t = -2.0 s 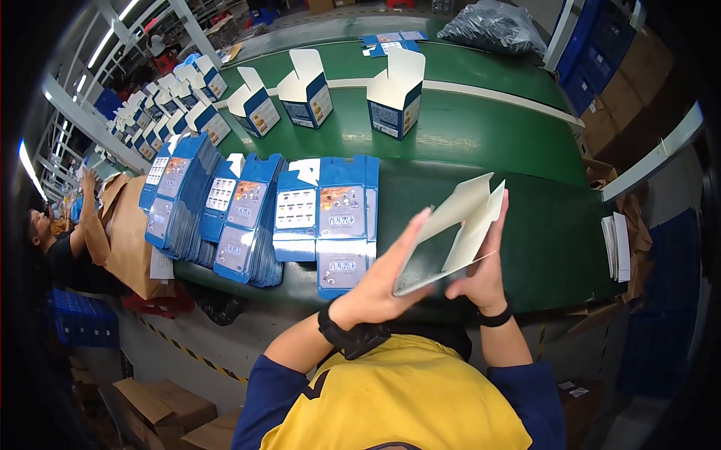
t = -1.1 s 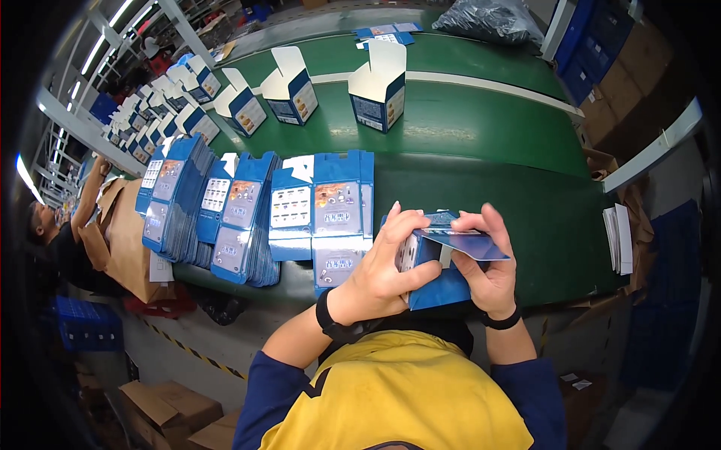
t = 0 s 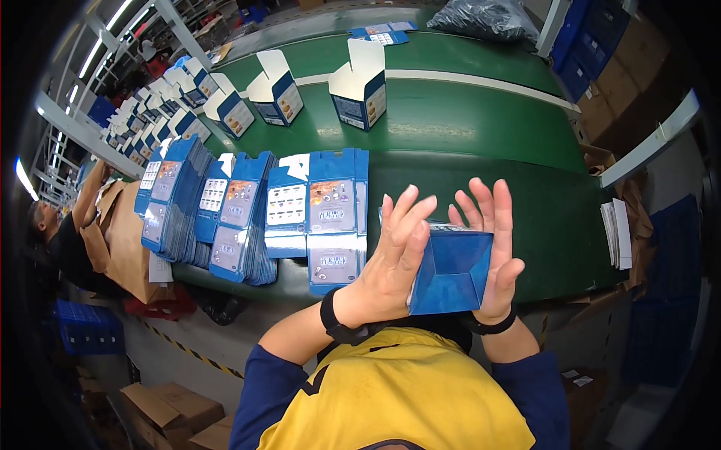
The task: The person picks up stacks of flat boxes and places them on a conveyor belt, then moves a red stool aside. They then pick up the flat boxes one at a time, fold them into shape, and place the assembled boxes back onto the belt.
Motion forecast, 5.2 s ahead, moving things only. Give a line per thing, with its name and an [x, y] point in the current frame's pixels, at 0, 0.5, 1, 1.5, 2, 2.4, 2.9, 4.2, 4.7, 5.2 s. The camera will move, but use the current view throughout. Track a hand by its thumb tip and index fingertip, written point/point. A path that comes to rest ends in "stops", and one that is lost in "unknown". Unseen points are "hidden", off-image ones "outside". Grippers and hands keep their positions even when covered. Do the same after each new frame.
blue printed carton: [451, 268] [431, 228] [404, 90] [356, 91] stops
blue printed carton: [319, 214] [319, 214] [328, 212] [386, 208] [433, 244] [470, 253] [479, 247] [492, 259] [486, 235] [415, 91]
left hand: [440, 267]/[437, 216] [419, 270]/[443, 277] [313, 239]/[279, 193] [360, 227]/[304, 183] [409, 273]/[385, 194] [434, 273]/[435, 205] [446, 276]/[469, 267] [456, 277]/[478, 242] [458, 277]/[476, 264] [342, 232]/[309, 172]
right hand: [524, 270]/[491, 179] [475, 222]/[439, 197] [406, 123]/[439, 80] [422, 235]/[431, 198] [429, 294]/[461, 199] [471, 313]/[516, 181] [515, 270]/[515, 182] [514, 253]/[488, 202] [532, 198]/[516, 160] [414, 112]/[452, 69]

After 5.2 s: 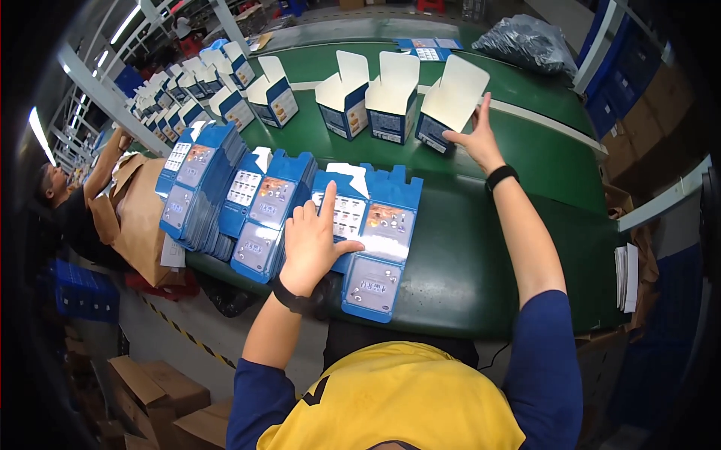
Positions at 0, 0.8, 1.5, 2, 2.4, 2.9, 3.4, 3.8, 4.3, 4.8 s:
blue printed carton: [366, 231] [423, 279] [497, 292] [508, 284] [504, 282] [506, 284] [530, 287] [529, 282] [519, 262] [462, 113]
blue printed carton: hidden [356, 220] [356, 220] [356, 220] [356, 220] [356, 220] [356, 220] [356, 220] [356, 220] [372, 224]
left hand: [355, 249]/[329, 184] [412, 266]/[399, 208] [460, 309]/[468, 243] [463, 302]/[486, 295] [463, 299]/[483, 293] [479, 301]/[500, 282] [494, 301]/[514, 246] [495, 323]/[505, 240] [491, 304]/[525, 300] [362, 240]/[334, 191]
right hand: [445, 135]/[489, 94] [451, 320]/[452, 306] [478, 314]/[532, 224] [498, 299]/[536, 228] [498, 293]/[516, 257] [494, 289]/[506, 250] [576, 296]/[550, 232] [597, 283]/[573, 208] [554, 232]/[545, 203] [455, 133]/[489, 97]

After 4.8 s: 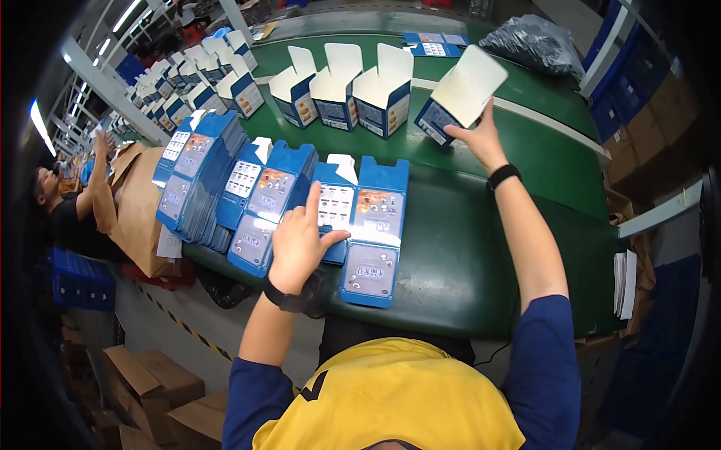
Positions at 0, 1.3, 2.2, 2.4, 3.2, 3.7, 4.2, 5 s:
blue printed carton: [454, 107] [404, 105] stops
blue printed carton: [356, 219] [500, 249] [505, 284] [496, 279] [517, 290] [522, 280] [494, 195] [457, 111]
blue printed carton: hidden [385, 217] [385, 217] [385, 217] [385, 217] [385, 217] [385, 217] [404, 221]
left hand: [342, 237]/[315, 186] [475, 318]/[473, 225] [473, 300]/[496, 300] [475, 295]/[495, 289] [502, 302]/[525, 255] [493, 322]/[520, 260] [443, 240]/[474, 218] [391, 233]/[365, 173]
right hand: [446, 128]/[484, 91] [483, 315]/[509, 223] [553, 317]/[556, 232] [505, 286]/[539, 242] [578, 284]/[547, 232] [579, 261]/[551, 207] [525, 181]/[515, 153] [429, 260]/[440, 216]

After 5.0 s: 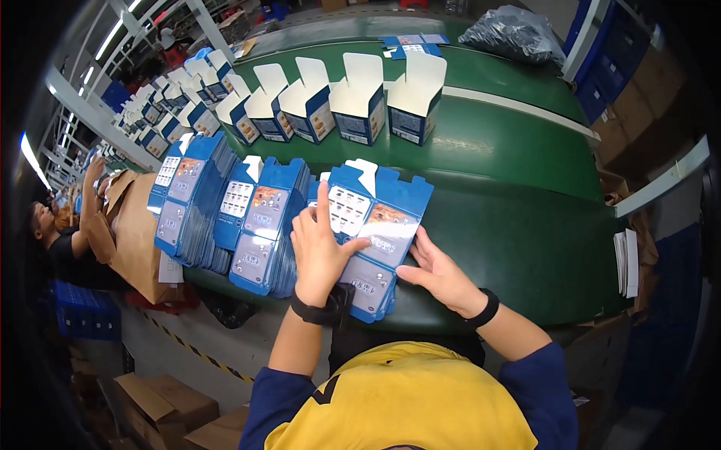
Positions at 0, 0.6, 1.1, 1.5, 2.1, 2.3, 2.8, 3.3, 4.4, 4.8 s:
blue printed carton: [370, 231] [366, 239] [375, 247] [468, 280] [537, 254] [551, 283] [563, 287] [580, 288] [566, 214] [476, 108]
blue printed carton: hidden hidden hidden [389, 226] [389, 226] [389, 226] [389, 226] [389, 226] [389, 226] [408, 229]
left hand: [361, 244]/[324, 185] [356, 236]/[327, 198] [356, 248]/[305, 215] [455, 268]/[403, 197] [491, 295]/[498, 228] [493, 275]/[526, 253] [509, 303]/[529, 291] [526, 301]/[569, 281] [525, 269]/[546, 271] [407, 224]/[386, 169]
right hand: [399, 270]/[413, 221] [398, 268]/[417, 214] [406, 264]/[434, 208] [488, 295]/[489, 280] [525, 306]/[566, 213] [537, 353]/[559, 235] [580, 307]/[573, 228] [564, 288]/[569, 254] [576, 206]/[544, 184] [467, 136]/[501, 91]

